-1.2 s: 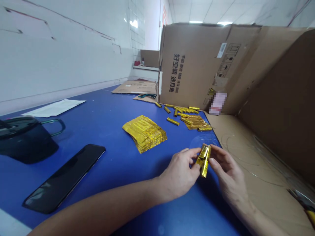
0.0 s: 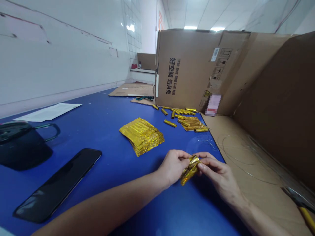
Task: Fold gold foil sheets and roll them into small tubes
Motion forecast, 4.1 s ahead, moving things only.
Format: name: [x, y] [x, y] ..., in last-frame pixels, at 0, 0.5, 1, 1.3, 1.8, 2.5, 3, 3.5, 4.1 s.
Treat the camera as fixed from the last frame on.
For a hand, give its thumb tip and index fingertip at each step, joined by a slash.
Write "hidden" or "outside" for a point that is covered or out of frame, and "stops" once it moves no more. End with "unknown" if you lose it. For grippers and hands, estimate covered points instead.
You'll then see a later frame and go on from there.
gold foil sheet: [190, 170] [193, 167] [195, 166] [194, 166] [188, 162] [193, 168] [197, 172] [199, 168] [200, 166]
left hand: [191, 161]/[195, 162] [189, 162]/[191, 166] [192, 165]/[193, 168] [191, 165]/[194, 168] [184, 157]/[186, 158] [190, 164]/[198, 164] [191, 171]/[206, 162] [193, 169]/[210, 164] [195, 173]/[208, 162]
right hand: [199, 165]/[197, 170] [198, 165]/[200, 169] [198, 161]/[198, 163] [197, 159]/[198, 167] [194, 165]/[193, 167] [195, 162]/[197, 167] [202, 163]/[202, 165] [203, 160]/[203, 160] [203, 156]/[206, 159]

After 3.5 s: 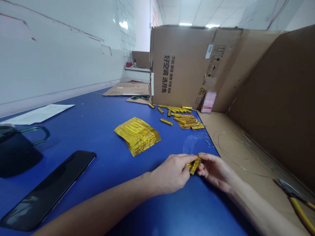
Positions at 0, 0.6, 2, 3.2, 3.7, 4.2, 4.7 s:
gold foil sheet: [194, 165] [196, 164] [195, 158] [195, 162] [197, 165] [198, 161] [196, 163]
left hand: [189, 167]/[205, 161] [190, 171]/[203, 159] [191, 168]/[200, 153] [190, 169]/[201, 155] [189, 172]/[202, 157] [194, 164]/[194, 153] [192, 158]/[194, 158]
right hand: [198, 157]/[198, 158] [199, 153]/[201, 156] [197, 166]/[197, 156] [200, 168]/[194, 163] [200, 165]/[201, 162] [201, 162]/[201, 161] [203, 159]/[197, 161]

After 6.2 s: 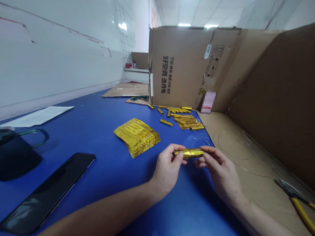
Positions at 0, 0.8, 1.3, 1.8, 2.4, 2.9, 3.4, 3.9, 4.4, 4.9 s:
gold foil sheet: [190, 153] [192, 158] [191, 160] [192, 163] [193, 165] [190, 165] [189, 162] [190, 159] [190, 159] [188, 160]
left hand: [184, 152]/[185, 150] [187, 162]/[193, 153] [186, 163]/[194, 158] [190, 168]/[195, 157] [191, 168]/[199, 164] [190, 157]/[190, 159] [189, 153]/[186, 159] [189, 157]/[187, 155] stops
right hand: [204, 154]/[203, 149] [199, 155]/[197, 162] [197, 156]/[195, 163] [196, 160]/[200, 167] [197, 161]/[197, 161] [197, 159]/[195, 161] [197, 160]/[194, 163] [197, 159]/[194, 153] [195, 160]/[193, 156] [194, 159]/[190, 156]

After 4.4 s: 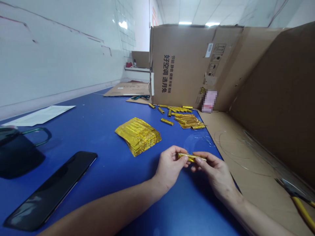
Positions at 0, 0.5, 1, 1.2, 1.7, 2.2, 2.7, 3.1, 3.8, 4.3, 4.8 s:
gold foil sheet: [191, 158] [189, 158] [189, 159] [187, 157] [187, 160] [188, 160] [186, 157] [188, 155] [187, 159] [181, 156] [186, 161]
left hand: [190, 157]/[187, 154] [189, 156]/[188, 154] [186, 153]/[186, 154] [186, 153]/[184, 152] [188, 158]/[185, 156] [188, 155]/[184, 157] [181, 152]/[181, 154] [187, 153]/[184, 151] [185, 156]/[183, 155] [178, 151]/[181, 150] [184, 155]/[184, 156]
right hand: [196, 159]/[194, 155] [196, 158]/[192, 155] [197, 156]/[190, 156] [197, 155]/[191, 155] [194, 157]/[190, 158] [195, 156]/[191, 160] [196, 161]/[193, 148] [195, 159]/[192, 153] [194, 156]/[191, 159] [190, 162]/[192, 170] [190, 164]/[191, 173]

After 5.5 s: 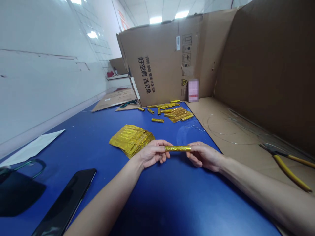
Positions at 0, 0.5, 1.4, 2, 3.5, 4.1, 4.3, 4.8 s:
gold foil sheet: [178, 149] [179, 150] [178, 148] [179, 151] [176, 155] [174, 153] [174, 152] [178, 156]
left hand: [168, 149]/[172, 147] [170, 152]/[175, 148] [169, 146]/[176, 143] [177, 149]/[177, 150] [174, 146]/[174, 149] [172, 147]/[173, 149] [170, 145]/[172, 147] [175, 145]/[180, 152]
right hand: [187, 149]/[188, 156] [188, 149]/[191, 157] [185, 144]/[183, 147] [183, 148]/[182, 150] [181, 157]/[175, 154] [180, 159]/[173, 153] [180, 161]/[175, 148] [180, 162]/[175, 157]

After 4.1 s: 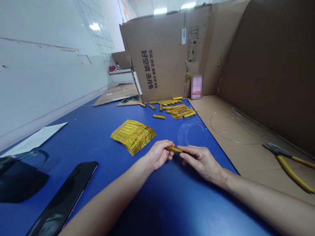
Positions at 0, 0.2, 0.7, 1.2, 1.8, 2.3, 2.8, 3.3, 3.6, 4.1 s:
gold foil sheet: [175, 149] [174, 149] [178, 153] [181, 141] [178, 143] [177, 141] [186, 128] [183, 111] [182, 110] [181, 111]
left hand: [173, 143]/[174, 146] [171, 141]/[174, 143] [176, 142]/[181, 148] [176, 140]/[175, 141] [182, 144]/[179, 142] [178, 141]/[176, 142] [174, 138]/[172, 139] [174, 137]/[173, 141] stops
right hand: [181, 155]/[174, 150] [181, 158]/[176, 145] [181, 158]/[176, 153] [187, 140]/[184, 140] [183, 144]/[180, 143] [184, 142]/[181, 142] [191, 130]/[192, 129] [183, 109]/[184, 110] [181, 108]/[183, 108] [180, 113]/[182, 111]

